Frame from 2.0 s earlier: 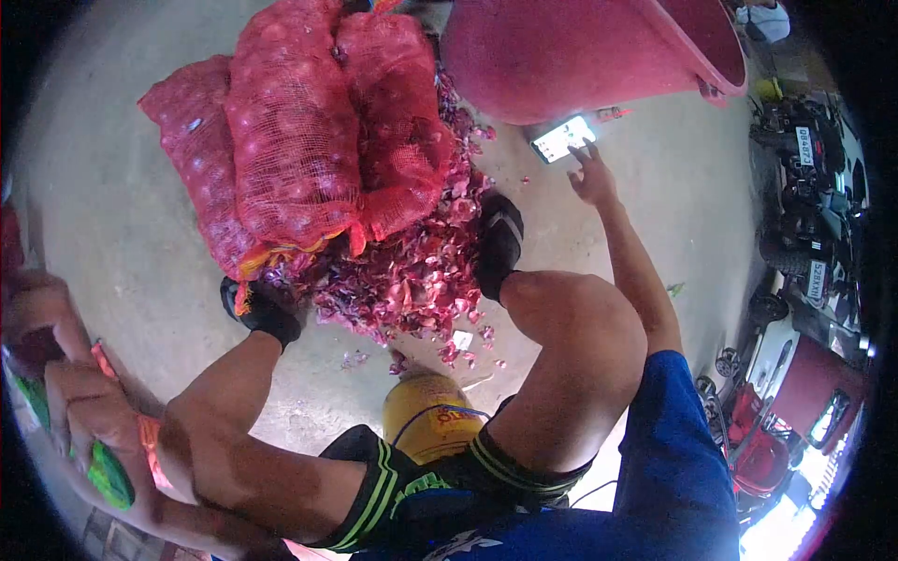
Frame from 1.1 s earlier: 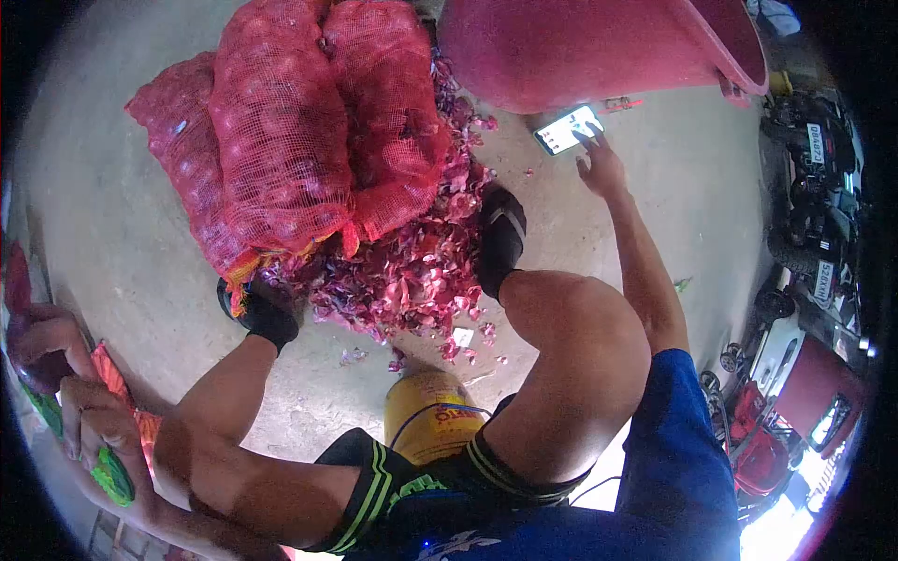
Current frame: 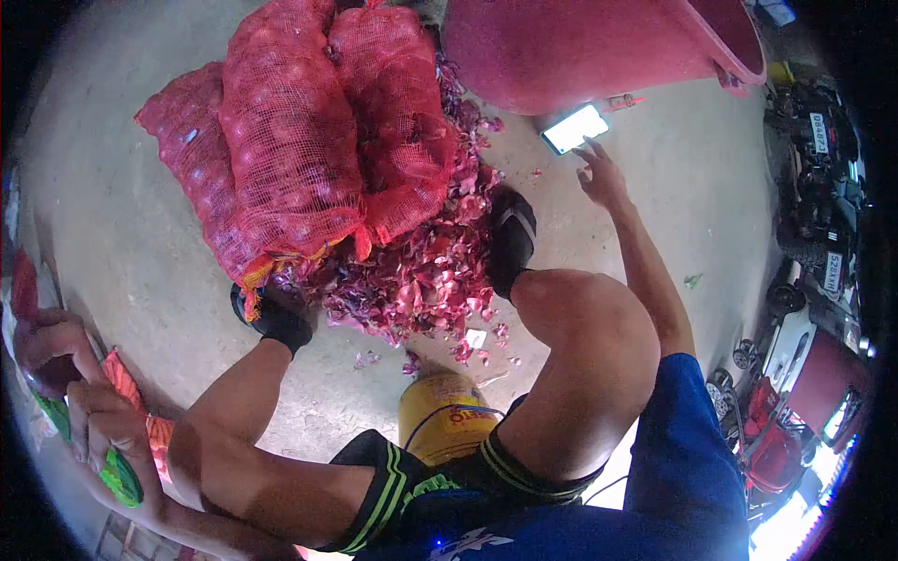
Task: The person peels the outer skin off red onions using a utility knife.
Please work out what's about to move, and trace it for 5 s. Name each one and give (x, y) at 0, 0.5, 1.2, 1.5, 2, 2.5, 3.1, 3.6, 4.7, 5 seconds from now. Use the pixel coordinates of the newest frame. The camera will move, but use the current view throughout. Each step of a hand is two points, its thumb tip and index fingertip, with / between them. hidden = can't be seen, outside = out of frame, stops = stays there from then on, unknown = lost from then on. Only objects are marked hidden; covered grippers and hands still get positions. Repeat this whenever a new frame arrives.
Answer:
green utility knife: (98, 456) (95, 455) (91, 452) (90, 453) (90, 456) (89, 456) (91, 461) (90, 461) (94, 454) (82, 445)
left hand: (272, 274)/(295, 255) (273, 276)/(295, 259) (277, 280)/(291, 257) (279, 277)/(294, 261) (277, 275)/(295, 258) (316, 283)/(297, 258) (273, 275)/(295, 259) (273, 278)/(295, 260) (191, 308)/(201, 275) (38, 398)/(26, 347)
right hand: (579, 172)/(573, 147) (577, 171)/(570, 143) (573, 191)/(567, 166) (576, 195)/(570, 169) (581, 178)/(576, 147) (588, 174)/(583, 139) (589, 171)/(583, 135) (587, 173)/(581, 137) (580, 178)/(574, 141) (536, 174)/(517, 137)

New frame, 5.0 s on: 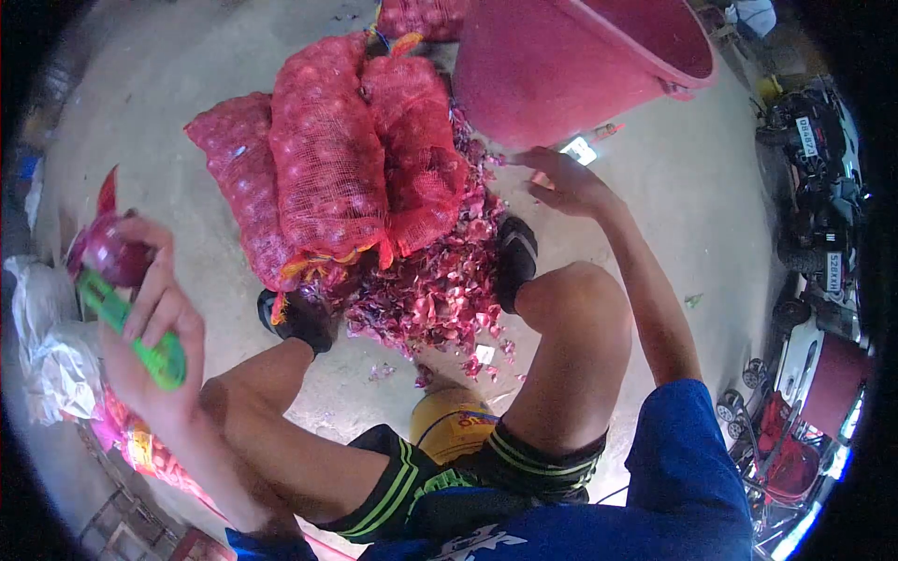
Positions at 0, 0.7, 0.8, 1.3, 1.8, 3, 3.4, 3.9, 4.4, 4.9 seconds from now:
green utility knife: (129, 324) (210, 266) (239, 279) (508, 134) (355, 258) (305, 316) (300, 291) (286, 297) (312, 300) (358, 248)
red onion: (118, 252) (194, 194) (234, 175) (201, 237) (240, 313) (188, 216) (194, 229) (247, 250) (217, 244) (267, 243)
left hand: (103, 269)/(112, 223) (174, 241)/(227, 211) (199, 229)/(260, 194) (241, 265)/(161, 171) (272, 374)/(181, 217) (146, 270)/(184, 214) (166, 281)/(182, 196) (189, 266)/(239, 214) (166, 279)/(198, 214) (191, 259)/(260, 201)
right hand: (527, 186)/(511, 158) (245, 360)/(225, 278) (263, 333)/(256, 263) (479, 89)/(414, 97) (369, 309)/(293, 193) (321, 349)/(276, 269) (307, 333)/(279, 249) (326, 340)/(241, 220) (324, 327)/(253, 218) (394, 292)/(343, 191)

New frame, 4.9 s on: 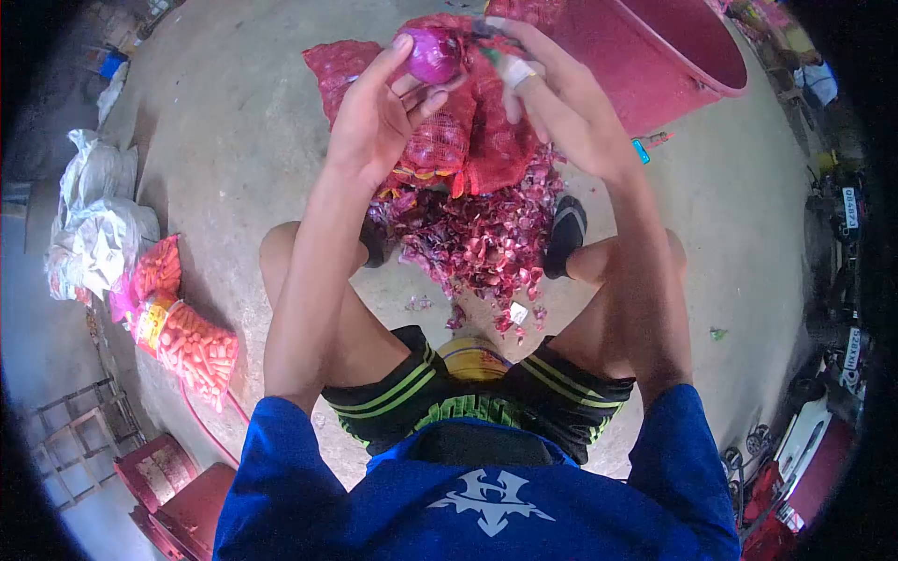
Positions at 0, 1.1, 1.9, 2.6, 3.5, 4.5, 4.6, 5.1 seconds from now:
green utility knife: (492, 58) (519, 48) (516, 69) (495, 69) (472, 74) (490, 71) (487, 74) (498, 59)
red onion: (434, 56) (451, 66) (467, 88) (437, 71) (413, 62) (429, 65) (427, 63) (447, 69)
left hand: (395, 39)/(433, 41) (460, 87)/(440, 39) (485, 119)/(460, 50) (468, 96)/(418, 40) (443, 80)/(389, 36) (460, 93)/(416, 37) (454, 89)/(415, 35) (451, 91)/(440, 40)
right hand: (508, 72)/(489, 38) (530, 73)/(511, 46) (524, 80)/(508, 58) (497, 84)/(474, 36) (484, 96)/(475, 49) (505, 89)/(480, 40) (499, 90)/(471, 41) (513, 75)/(487, 38)

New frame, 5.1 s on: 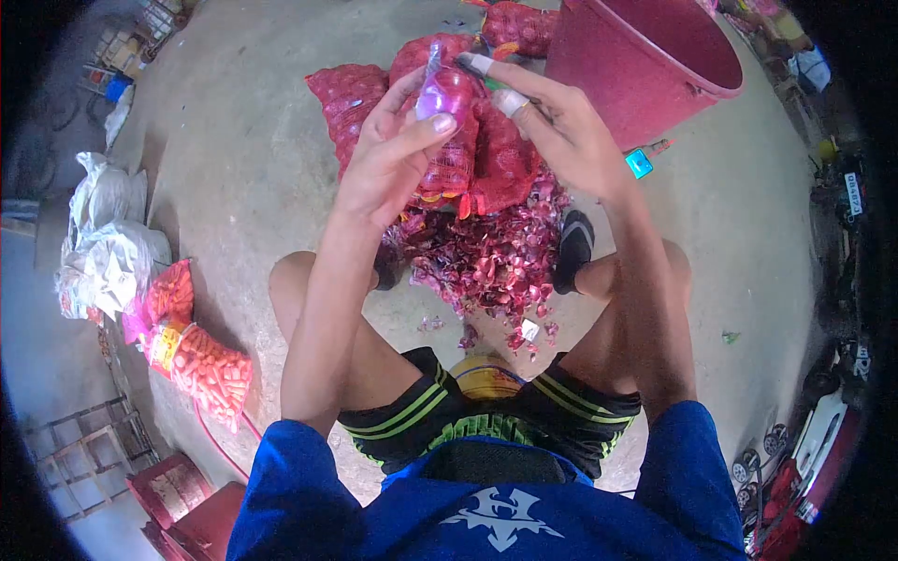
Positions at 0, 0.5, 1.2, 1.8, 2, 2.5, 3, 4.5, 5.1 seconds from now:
green utility knife: (492, 86) (484, 111) (505, 81) (472, 92) (470, 113) (485, 103) (507, 82) (525, 106) (527, 77)
red onion: (443, 100) (435, 94) (419, 88) (420, 92) (413, 93) (428, 101) (441, 110) (423, 95) (436, 110)
left hand: (448, 122)/(436, 69) (456, 113)/(420, 63) (440, 101)/(398, 67) (455, 108)/(397, 74) (446, 108)/(390, 75) (463, 119)/(411, 78) (462, 126)/(435, 75) (377, 78)/(434, 74) (449, 124)/(450, 76)
right hand: (507, 101)/(481, 65) (497, 123)/(464, 68) (519, 114)/(504, 73) (489, 114)/(473, 73) (476, 123)/(457, 76) (486, 110)/(460, 76) (522, 105)/(505, 48) (502, 99)/(490, 69) (486, 107)/(490, 56)

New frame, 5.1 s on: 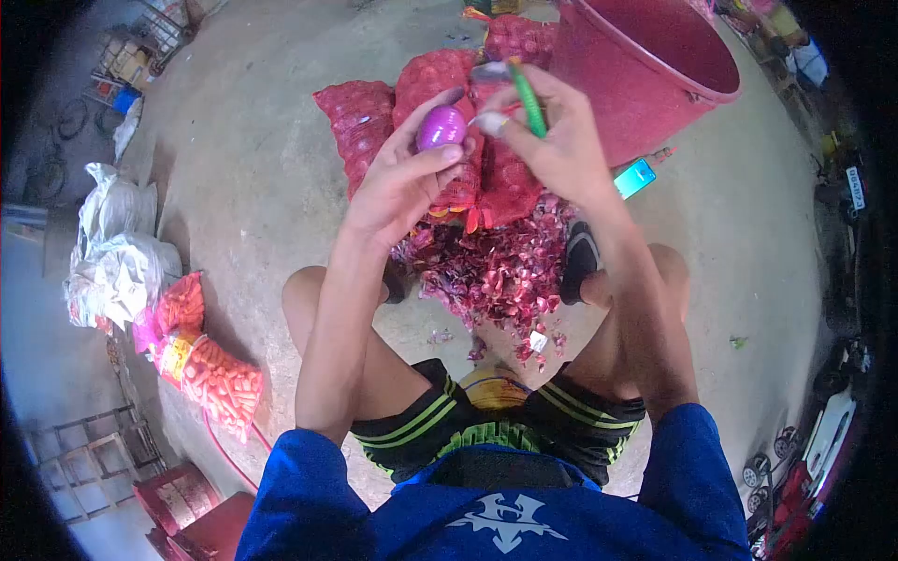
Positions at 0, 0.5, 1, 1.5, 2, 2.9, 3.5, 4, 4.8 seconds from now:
green utility knife: (526, 95) (457, 140) (454, 138) (465, 149) (481, 150) (469, 158) (466, 171) (505, 159) (474, 200)
red onion: (441, 130) (411, 114) (415, 116) (422, 132) (430, 136) (416, 143) (414, 151) (426, 171) (434, 178)
left hand: (453, 145)/(453, 97) (446, 131)/(397, 92) (438, 135)/(394, 97) (453, 153)/(412, 106) (452, 163)/(415, 108) (370, 114)/(429, 122) (378, 114)/(422, 148) (407, 129)/(453, 161) (424, 132)/(448, 184)
right hand: (488, 127)/(491, 76) (481, 155)/(473, 136) (469, 155)/(468, 141) (486, 168)/(479, 147) (506, 170)/(493, 143) (489, 177)/(479, 149) (486, 188)/(469, 158) (515, 170)/(492, 138) (512, 214)/(462, 176)

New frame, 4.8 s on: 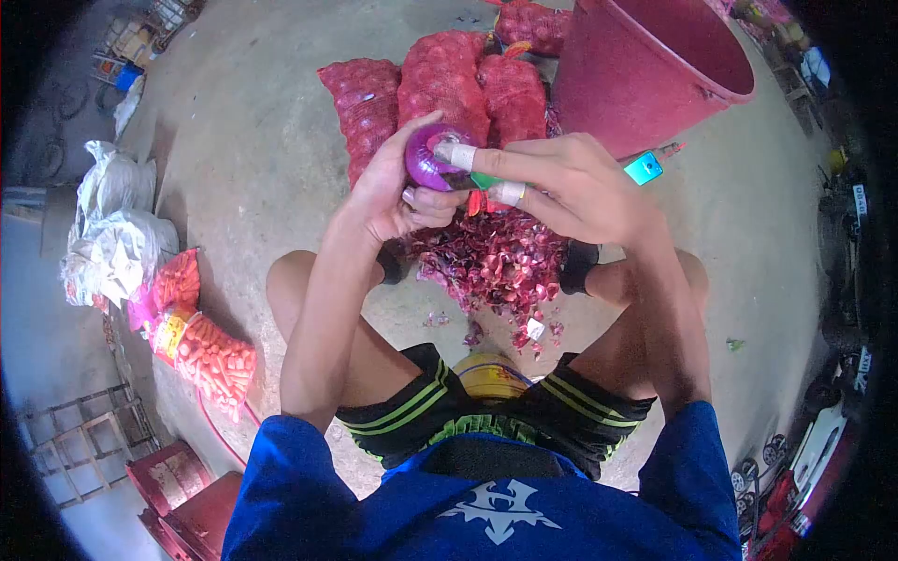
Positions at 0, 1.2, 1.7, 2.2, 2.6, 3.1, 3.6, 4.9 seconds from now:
green utility knife: (480, 180) (531, 94) (539, 117) (585, 138) (606, 106) (557, 85) (621, 19) (613, 61)
red onion: (438, 156) (433, 135) (466, 208) hidden hidden hidden hidden hidden
red onion: hidden hidden hidden hidden hidden hidden (538, 89) (533, 113)
left hand: (430, 107)/(452, 162) (415, 79)/(479, 128) (481, 109)/(515, 189) outside (532, 166)/(534, 159) (511, 149)/(505, 139) (545, 109)/(546, 71) (539, 137)/(501, 70)
right hand: (519, 196)/(468, 154) (545, 120)/(520, 79) (556, 145)/(530, 111) (614, 155)/(596, 136) (623, 124)/(607, 97) (588, 121)/(573, 92) (620, 45)/(613, 37) (543, 66)/(561, 43)

